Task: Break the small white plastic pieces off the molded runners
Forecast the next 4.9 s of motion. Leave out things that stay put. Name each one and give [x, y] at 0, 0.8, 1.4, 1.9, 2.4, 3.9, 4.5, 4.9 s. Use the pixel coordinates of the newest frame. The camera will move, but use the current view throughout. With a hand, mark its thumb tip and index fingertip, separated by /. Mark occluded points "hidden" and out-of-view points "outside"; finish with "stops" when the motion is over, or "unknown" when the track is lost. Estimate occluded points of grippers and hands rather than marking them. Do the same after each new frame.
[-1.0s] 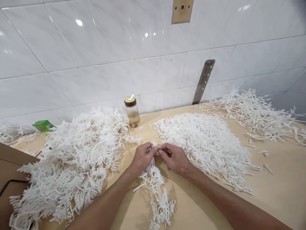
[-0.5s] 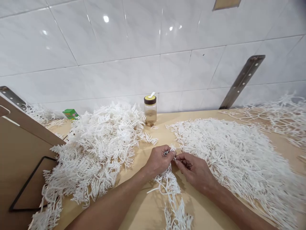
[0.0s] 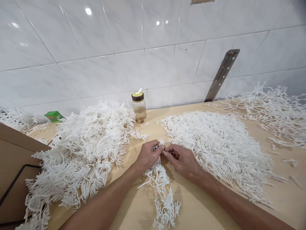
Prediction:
left hand: [164, 146]/[159, 153] [165, 148]/[162, 154] [162, 143]/[160, 150] [164, 144]/[161, 151] [166, 144]/[162, 152] [166, 148]/[165, 153] stops
right hand: [166, 153]/[165, 155] [170, 155]/[168, 157] [169, 154]/[168, 154] [174, 150]/[172, 149] [169, 152]/[165, 151] [175, 146]/[171, 144] [172, 149]/[170, 151] [176, 144]/[178, 147]

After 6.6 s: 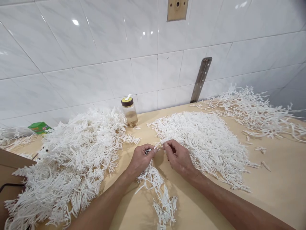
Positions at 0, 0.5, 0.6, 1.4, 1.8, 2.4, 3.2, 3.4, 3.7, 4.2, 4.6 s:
white branched plastic runner: [158, 184] [159, 187] [159, 187] [160, 189] [158, 182] [163, 186] [166, 186] [167, 185] [167, 183] [170, 178] [170, 176]
left hand: [158, 149]/[157, 153] [156, 156]/[163, 154] [155, 155]/[162, 154] [156, 157]/[161, 159] [157, 148]/[156, 145] [164, 156]/[161, 149] [156, 145]/[155, 145] [153, 142]/[155, 144] [155, 146]/[154, 144] [160, 153]/[162, 155] [161, 148]/[162, 155]
right hand: [165, 145]/[164, 148] [160, 151]/[156, 149] [159, 152]/[157, 151] [164, 156]/[160, 159] [171, 146]/[166, 146] [163, 148]/[161, 150] [162, 148]/[161, 151] [163, 146]/[163, 150] [164, 145]/[164, 148] [165, 145]/[164, 145] [164, 145]/[164, 145]

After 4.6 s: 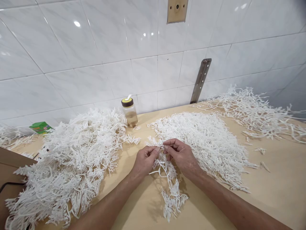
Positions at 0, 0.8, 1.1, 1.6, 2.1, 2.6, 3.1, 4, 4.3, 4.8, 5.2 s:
white branched plastic runner: [169, 176] [164, 178] [161, 177] [155, 175] [156, 174] stops
left hand: [161, 148]/[161, 155] [154, 144]/[154, 149] [156, 144]/[154, 149] [157, 147]/[156, 149] [158, 145]/[155, 151] [160, 148]/[156, 151] [160, 147]/[157, 151] [157, 144]/[156, 150] [159, 146]/[158, 152] [157, 143]/[154, 149] [159, 148]/[157, 154]
right hand: [164, 146]/[164, 145] [160, 149]/[161, 149] [160, 149]/[159, 151] [161, 148]/[161, 154] [159, 149]/[160, 156] [160, 148]/[160, 154] [158, 149]/[162, 155] [166, 142]/[167, 140] [158, 147]/[160, 155] [157, 153]/[157, 157] [172, 141]/[169, 137]

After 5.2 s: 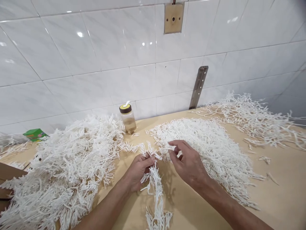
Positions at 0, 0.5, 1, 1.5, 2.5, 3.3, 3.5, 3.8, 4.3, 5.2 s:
white branched plastic runner: [156, 187] [150, 188] [146, 189] [147, 187] [146, 187] [142, 201] [144, 201] [143, 196] [145, 193] [148, 192]
left hand: [158, 157]/[156, 164] [161, 160]/[160, 171] [163, 160]/[158, 173] [163, 159]/[157, 170] [162, 159]/[161, 169] [168, 168]/[165, 173] [168, 169]/[165, 175] [163, 161]/[159, 166] [158, 155]/[157, 162] [157, 155]/[156, 161]
right hand: [171, 150]/[168, 145] [161, 155]/[161, 163] [163, 158]/[162, 164] [161, 158]/[160, 161] [170, 149]/[169, 147] [158, 161]/[160, 166] [158, 161]/[161, 166] [160, 157]/[165, 164] [159, 158]/[164, 162] [157, 162]/[161, 161]

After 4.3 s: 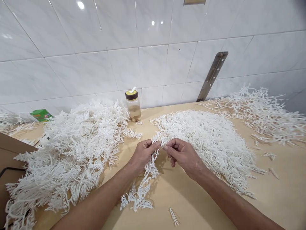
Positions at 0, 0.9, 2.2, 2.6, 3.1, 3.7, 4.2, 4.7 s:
right hand: [164, 146]/[167, 150] [160, 149]/[164, 149] [161, 147]/[165, 154] [162, 149]/[164, 153] [162, 148]/[164, 152] [161, 151]/[160, 155] [173, 141]/[174, 140] [164, 144]/[164, 151]

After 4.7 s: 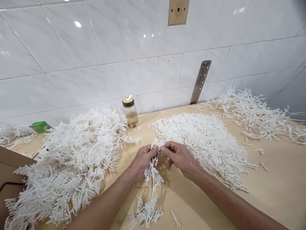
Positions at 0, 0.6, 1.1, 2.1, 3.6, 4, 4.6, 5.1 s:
left hand: [160, 147]/[160, 154] [159, 149]/[157, 155] [156, 144]/[154, 151] [163, 150]/[160, 158] [165, 150]/[160, 159] [167, 151]/[161, 161] [165, 148]/[160, 158] [165, 149]/[161, 158]
right hand: [161, 147]/[162, 153] [159, 151]/[163, 156] [155, 159]/[155, 165] [166, 147]/[165, 151] [169, 150]/[165, 152] [179, 139]/[175, 140] [168, 149]/[164, 148] [167, 148]/[164, 150]

